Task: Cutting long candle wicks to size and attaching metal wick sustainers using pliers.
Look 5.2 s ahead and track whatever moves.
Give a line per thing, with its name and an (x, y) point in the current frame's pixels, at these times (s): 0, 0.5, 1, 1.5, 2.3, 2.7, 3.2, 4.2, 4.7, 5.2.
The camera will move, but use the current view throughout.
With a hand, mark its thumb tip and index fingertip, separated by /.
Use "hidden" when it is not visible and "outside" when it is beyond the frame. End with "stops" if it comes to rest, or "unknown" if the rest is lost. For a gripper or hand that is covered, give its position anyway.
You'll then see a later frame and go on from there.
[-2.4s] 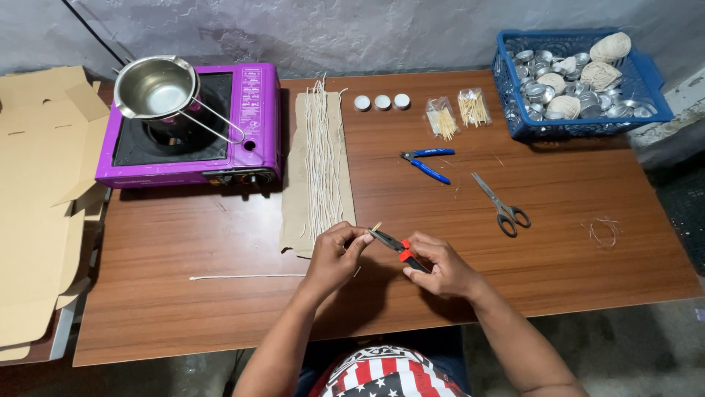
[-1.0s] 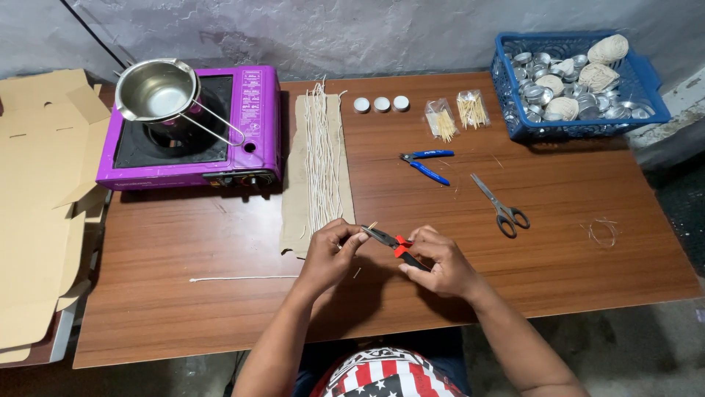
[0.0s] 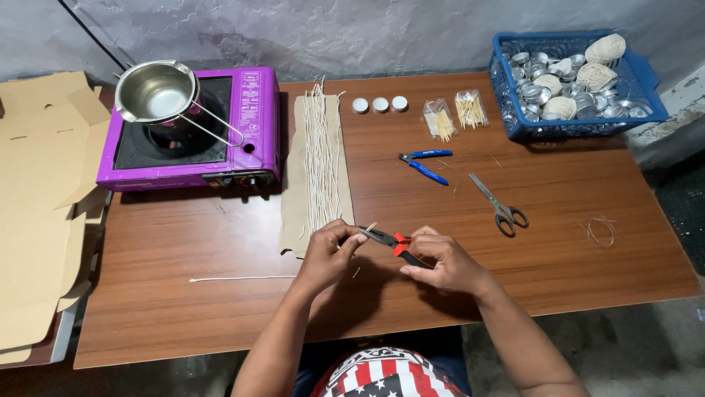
red and black needle-nose pliers: (399, 244) (398, 244) (401, 252) (402, 258) stops
thin wooden wick-holder stick: (368, 228) (367, 229) (372, 247) (374, 258) (371, 257) stops
left hand: (364, 236)/(366, 237) (363, 235)/(364, 235) (368, 256)/(366, 263) (369, 267)/(367, 269) (366, 266)/(365, 269) stops
right hand: (403, 270)/(413, 266) (402, 271)/(412, 266) (407, 278)/(416, 268) (407, 283)/(419, 274) stops

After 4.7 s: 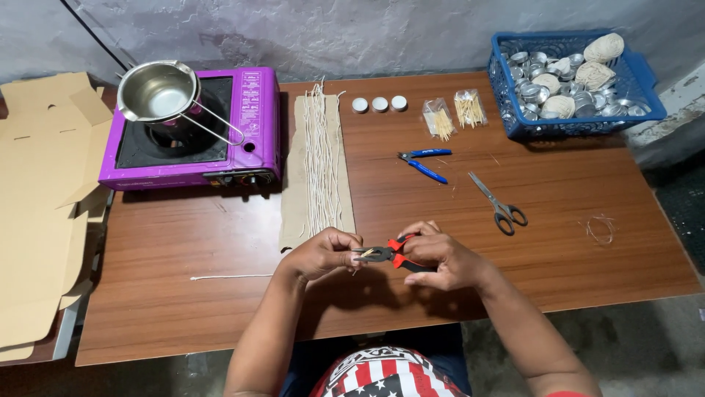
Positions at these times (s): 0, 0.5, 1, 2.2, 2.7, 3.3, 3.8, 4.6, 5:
red and black needle-nose pliers: (395, 253) (397, 255) (396, 251) (488, 205) stops
thin wooden wick-holder stick: (366, 254) (366, 253) (369, 238) (335, 225) (329, 227) (327, 227) (338, 232) (357, 242) (366, 248)
left hand: (361, 262)/(360, 264) (361, 263)/(361, 264) (363, 245)/(361, 253) (338, 235)/(339, 226) (329, 231)/(329, 224) (327, 234)/(327, 227) (340, 243)/(339, 234) (354, 251)/(355, 241) (360, 257)/(363, 247)
right hand: (403, 283)/(408, 269) (406, 283)/(417, 273) (401, 280)/(413, 274) (483, 222)/(497, 228) (467, 196)/(477, 195) (449, 176)/(446, 173) (425, 199)/(421, 197) (365, 237)/(364, 235) (375, 251)/(370, 247)

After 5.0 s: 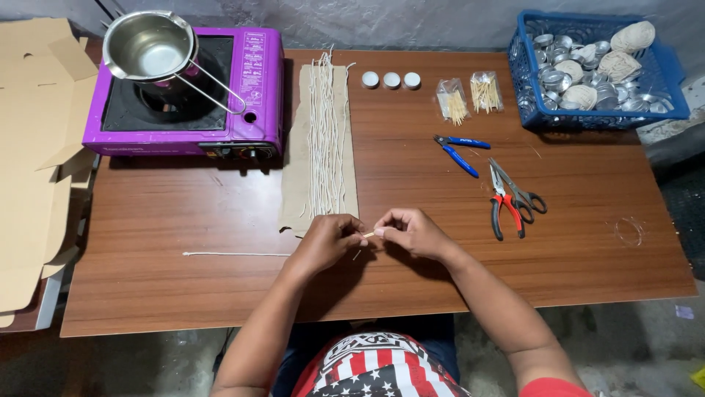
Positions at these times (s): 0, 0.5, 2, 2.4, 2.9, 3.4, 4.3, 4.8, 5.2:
thin wooden wick-holder stick: (369, 234) (381, 220) (377, 218) (377, 222) (377, 228) (374, 232) (373, 231) (375, 218) (377, 222)
short white wick piece: (357, 255) (358, 253) (361, 220) (363, 223) (367, 229) (368, 234) (371, 234) (367, 218) (375, 224)
left hand: (363, 242)/(366, 233) (360, 260)/(355, 255) (365, 221)/(362, 207) (365, 224)/(360, 215) (367, 233)/(358, 225) (366, 234)/(358, 227) (370, 233)/(361, 226) (359, 219)/(364, 210) (369, 229)/(369, 217)
right hand: (379, 237)/(374, 233) (393, 219)/(392, 217) (389, 215)/(388, 218) (390, 217)/(388, 219) (387, 221)/(387, 224) (382, 226)/(382, 228) (381, 226)/(382, 228) (390, 215)/(390, 217) (385, 221)/(383, 220)

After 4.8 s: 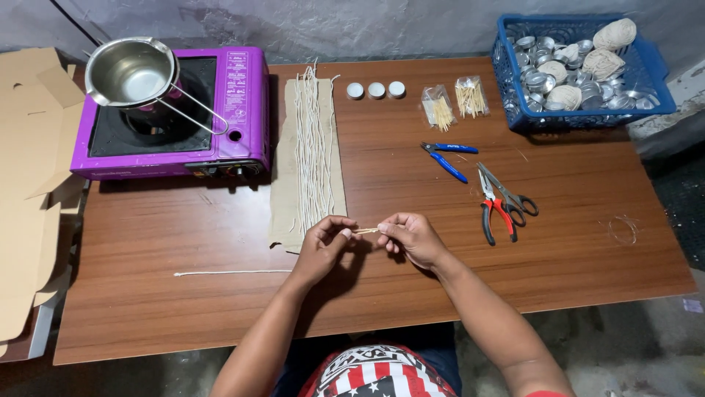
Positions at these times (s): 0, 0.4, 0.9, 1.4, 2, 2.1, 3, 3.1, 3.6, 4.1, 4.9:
left hand: (349, 232)/(354, 223) (359, 241)/(359, 230) (358, 243)/(358, 235) (359, 242)/(354, 234) (359, 243)/(356, 240) (353, 240)/(351, 238) (358, 239)/(350, 237) (356, 240)/(352, 233) (356, 237)/(355, 228) (347, 231)/(347, 226) (346, 232)/(347, 228)
right hand: (380, 227)/(380, 229) (375, 233)/(374, 232) (373, 236)/(371, 234) (373, 237)/(371, 234) (369, 243)/(366, 234) (376, 238)/(372, 231) (374, 240)/(369, 232) (374, 240)/(370, 235) (372, 239)/(370, 233) (464, 141)/(462, 133) (533, 89)/(537, 86)

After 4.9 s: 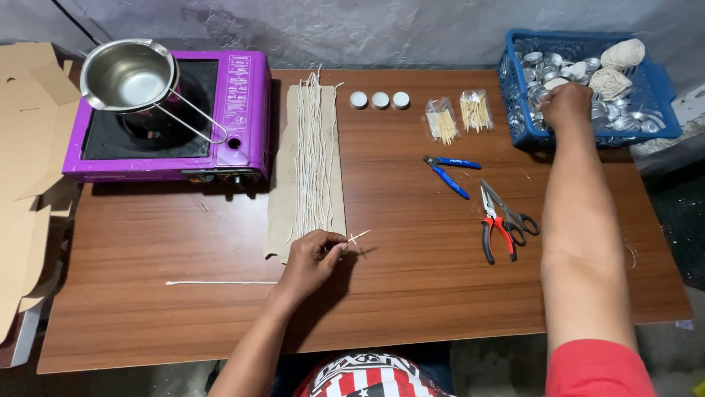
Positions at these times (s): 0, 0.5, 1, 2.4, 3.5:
thin wooden wick-holder stick: (357, 236) (351, 232) (345, 234) (361, 150) (357, 143)
short white wick piece: (352, 239) (347, 237) (339, 236) (355, 149) (356, 144)
empty aluminum tealight cup: (540, 97) (438, 112) (357, 144) stops
left hand: (344, 246)/(345, 242) (336, 242)/(338, 238) (330, 241)/(334, 235) (319, 232)/(319, 226) (302, 242)/(303, 235)
right hand: (538, 106)/(542, 103) (437, 127)/(454, 89) (353, 158)/(358, 134) (372, 152)/(369, 148) (382, 161)/(380, 151)

